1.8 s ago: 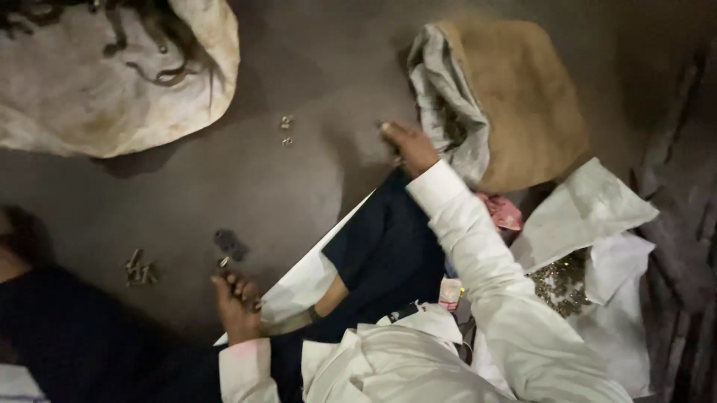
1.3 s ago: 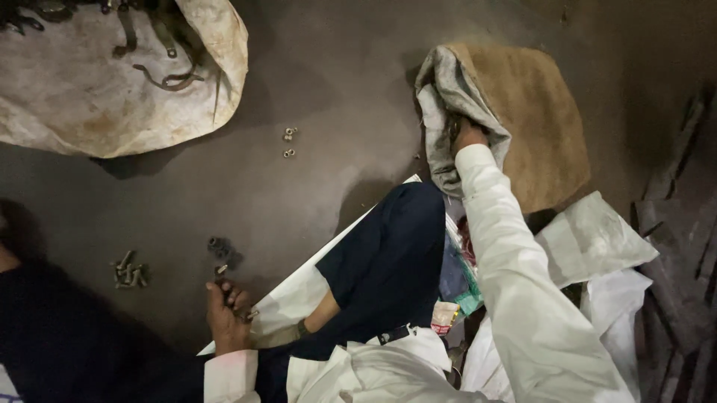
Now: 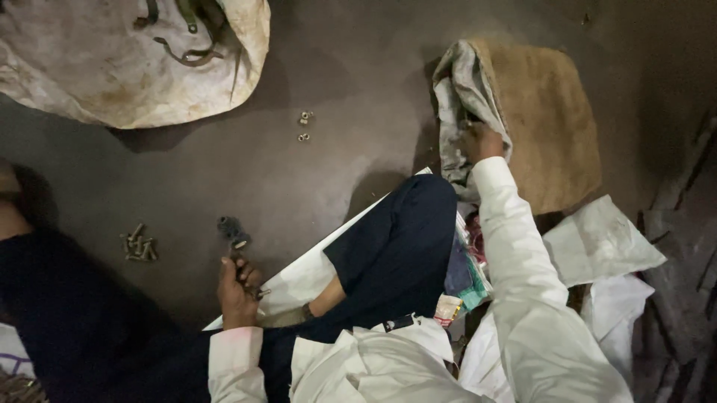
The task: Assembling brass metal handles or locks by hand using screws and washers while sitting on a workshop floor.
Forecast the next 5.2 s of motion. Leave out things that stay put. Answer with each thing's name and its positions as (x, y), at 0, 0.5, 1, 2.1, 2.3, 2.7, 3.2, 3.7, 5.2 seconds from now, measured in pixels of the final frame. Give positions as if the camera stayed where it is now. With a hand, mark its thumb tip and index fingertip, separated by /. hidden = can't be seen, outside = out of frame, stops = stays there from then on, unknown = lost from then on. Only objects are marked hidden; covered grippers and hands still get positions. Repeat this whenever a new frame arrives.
curved brass clamp strap with two bolts: (247, 269) (251, 270) (242, 270) (250, 280) (256, 278) (259, 277) (262, 276) (251, 271) (265, 277)
flat brass hooked plate: (468, 127) (281, 237) (249, 257) (247, 257) (260, 261) (262, 269) (264, 271) (253, 269) (267, 276)
flat brass hooked plate: hidden (280, 246) hidden (271, 302) (274, 286) (278, 256) (275, 257) (256, 270) (270, 276)
left hand: (222, 258)/(235, 259) (236, 257)/(245, 244) (233, 260)/(234, 248) (228, 255)/(250, 252) (242, 256)/(263, 254) (249, 255)/(263, 252) (254, 254)/(265, 253) (235, 255)/(249, 253) (244, 258)/(262, 248)
right hand: (466, 134)/(468, 128) (283, 236)/(280, 229) (245, 254)/(250, 249) (269, 300)/(274, 297) (282, 259)/(277, 258) (284, 247)/(278, 239) (281, 248)/(272, 237) (282, 288)/(272, 280) (211, 112)/(204, 96)

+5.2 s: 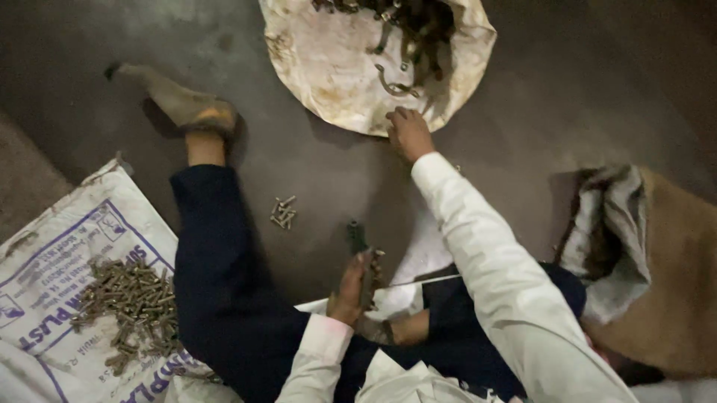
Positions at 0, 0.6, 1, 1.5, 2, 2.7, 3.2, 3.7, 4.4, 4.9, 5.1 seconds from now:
curved brass clamp strap with two bolts: (366, 280) (369, 279) (363, 275) (366, 273) (372, 268) (377, 279) (365, 269) (368, 261) (378, 266) stops
curved brass clamp strap: (391, 88) (380, 113) (409, 266) (394, 274) (393, 268) (382, 274) (368, 267) (378, 261) (389, 266) stops
small hex nut: (446, 183) (446, 183) (446, 183) (446, 183) (446, 183) (446, 183) (423, 217) (398, 254) (396, 255) (398, 260) (399, 263)
left hand: (357, 255)/(373, 254) (364, 254)/(376, 252) (355, 255)/(370, 255) (361, 252)/(373, 248) (345, 254)/(371, 245) (375, 267)/(386, 262) (368, 264)/(370, 247) (390, 274)/(369, 241) (396, 283)/(382, 246) stops
right hand: (389, 128)/(389, 114) (380, 135)/(383, 122) (423, 272)/(414, 255) (400, 277)/(389, 260) (396, 270)/(389, 258) (382, 283)/(381, 244) (428, 212)/(430, 213) (397, 257)/(392, 250) (398, 245)/(398, 251) (388, 278)/(395, 252) (391, 271)/(396, 256)

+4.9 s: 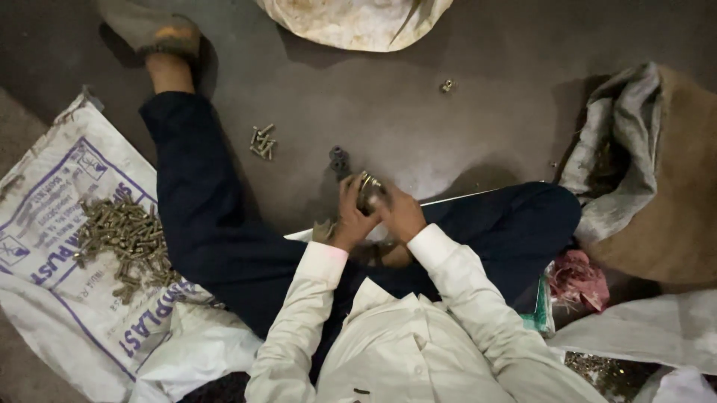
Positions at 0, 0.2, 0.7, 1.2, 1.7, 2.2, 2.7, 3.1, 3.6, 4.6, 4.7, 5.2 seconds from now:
curved brass clamp strap with two bolts: (363, 195) (363, 195) (359, 192) (343, 192) (344, 190) (345, 190) (343, 190) (342, 188) (340, 186) (296, 182) hidden hidden
curved brass clamp strap: (373, 191) (372, 192) (367, 190) (350, 188) (351, 187) (352, 187) (350, 187) (349, 184) (346, 183) (294, 175) hidden hidden
left hand: (385, 210)/(363, 175) (383, 209)/(362, 176) (385, 207)/(357, 172) (359, 193)/(348, 177) (362, 194)/(352, 177) (363, 194)/(349, 174) (361, 192)/(344, 171) (359, 190)/(345, 170) (360, 190)/(345, 171) (400, 226)/(403, 208) (398, 223)/(400, 201) (392, 213)/(391, 194)
right hand: (373, 206)/(379, 179) (374, 197)/(379, 182) (376, 182)/(378, 181) (374, 214)/(372, 204) (361, 219)/(374, 216) (372, 227)/(360, 215) (360, 233)/(374, 219) (369, 225)/(377, 217) (359, 215)/(365, 210) (304, 244)/(290, 216) (268, 320)/(228, 316) (397, 34)/(398, 17)

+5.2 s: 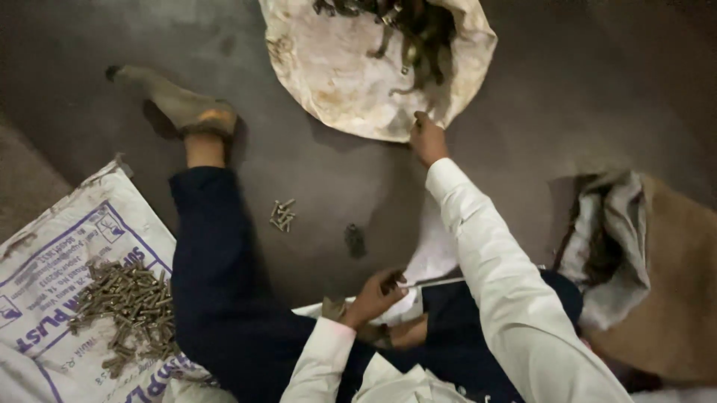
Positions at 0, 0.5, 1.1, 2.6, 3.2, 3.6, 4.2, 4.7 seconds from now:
curved brass clamp strap: (408, 90) (384, 108) hidden (371, 288) (346, 270) (338, 267) (335, 266) (352, 272)
metal bolt: hidden hidden hidden (384, 256) (322, 253) (314, 254) (328, 242) (360, 249)
metal bolt: hidden hidden hidden (399, 244) (381, 263) (359, 284) (350, 285) (360, 298)
black washers: (353, 233) (353, 233) (353, 233) (353, 233) (353, 233) (353, 233) (365, 222) (407, 239)
left hand: (406, 291)/(404, 270) (391, 278)/(390, 262) (374, 276)/(370, 257) (376, 277)/(377, 271) (348, 265)/(348, 253) (337, 259)/(337, 253) (337, 264)/(336, 248) (352, 261)/(352, 252)
right hand: (413, 126)/(414, 112) (385, 129)/(388, 127) (328, 247)/(328, 239) (390, 249)/(389, 238) (382, 265)/(375, 259) (358, 288)/(360, 277) (370, 238)/(359, 227) (417, 237)/(416, 226)

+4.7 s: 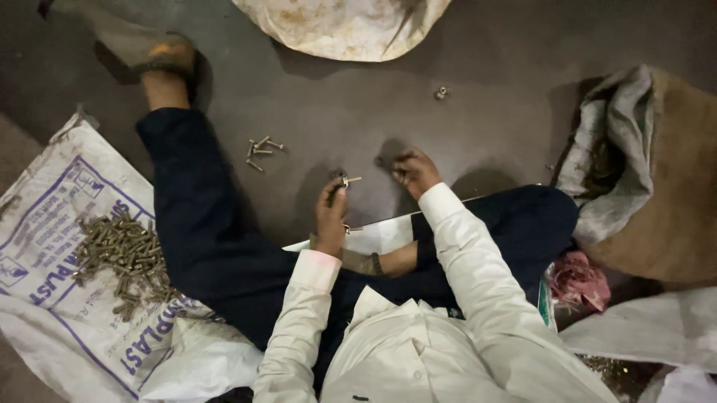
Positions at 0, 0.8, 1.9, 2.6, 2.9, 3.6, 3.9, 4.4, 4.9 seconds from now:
curved brass clamp strap: (339, 199) (358, 210) (339, 202) (342, 204) (342, 209) (346, 209) (348, 207) (344, 204) (338, 207)
metal bolt: (351, 180) (371, 193) (345, 180) (343, 180) (346, 183) (350, 183) (354, 185) (357, 183) hidden
black washers: (398, 166) (378, 196) (353, 227) hidden hidden hidden hidden hidden hidden
flat brass hooked plate: hidden hidden hidden hidden hidden (608, 166) (612, 156) (379, 183) (343, 191)
flat brass hooked plate: hidden hidden hidden hidden hidden hidden (599, 169) (386, 193) (354, 198)
left hand: (343, 193)/(343, 183) (354, 196)/(361, 200) (330, 188)/(339, 189) (326, 187)/(337, 194) (328, 191)/(340, 193) (333, 189)/(344, 189) (336, 190)/(345, 193) (340, 190)/(350, 182) (330, 187)/(347, 181)
right hand: (409, 164)/(408, 152) (386, 204)/(378, 186) (361, 233)/(355, 229) (425, 197)/(420, 188) (603, 155)/(601, 147) (602, 173)/(608, 168) (626, 157)/(604, 160) (380, 193)/(378, 192) (357, 197)/(364, 196)

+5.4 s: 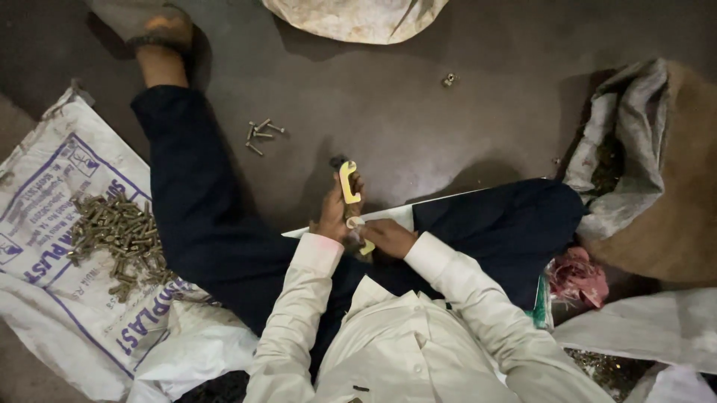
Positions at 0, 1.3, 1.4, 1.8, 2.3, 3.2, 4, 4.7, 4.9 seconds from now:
metal bolt: hidden (366, 179) (370, 177) (355, 168) (356, 168) (358, 171) (366, 173) (358, 174) (352, 168)
flat brass hooked plate: (348, 184) (355, 207) (354, 202) (346, 193) (347, 194) (351, 199) (359, 200) (352, 202) (348, 195)
flat brass hooked plate: (361, 236) (359, 205) (356, 202) (349, 195) (350, 195) (354, 200) (361, 201) (354, 203) (350, 197)
curved brass clamp strap: hidden hidden hidden hidden hidden hidden hidden (398, 59) (383, 154)
left hand: (334, 173)/(354, 174) (357, 181)/(368, 185) (351, 180)/(364, 182) (338, 177)/(352, 183) (338, 177)/(353, 183) (340, 177)/(355, 173) (348, 175)/(363, 173) (341, 180)/(355, 177) (334, 176)/(349, 171)
right hand: (361, 230)/(356, 231) (368, 186)/(371, 167) (373, 188)/(379, 163) (354, 244)/(350, 219) (350, 233)/(348, 221) outside outside (402, 52)/(393, 53) (398, 162)/(390, 152)

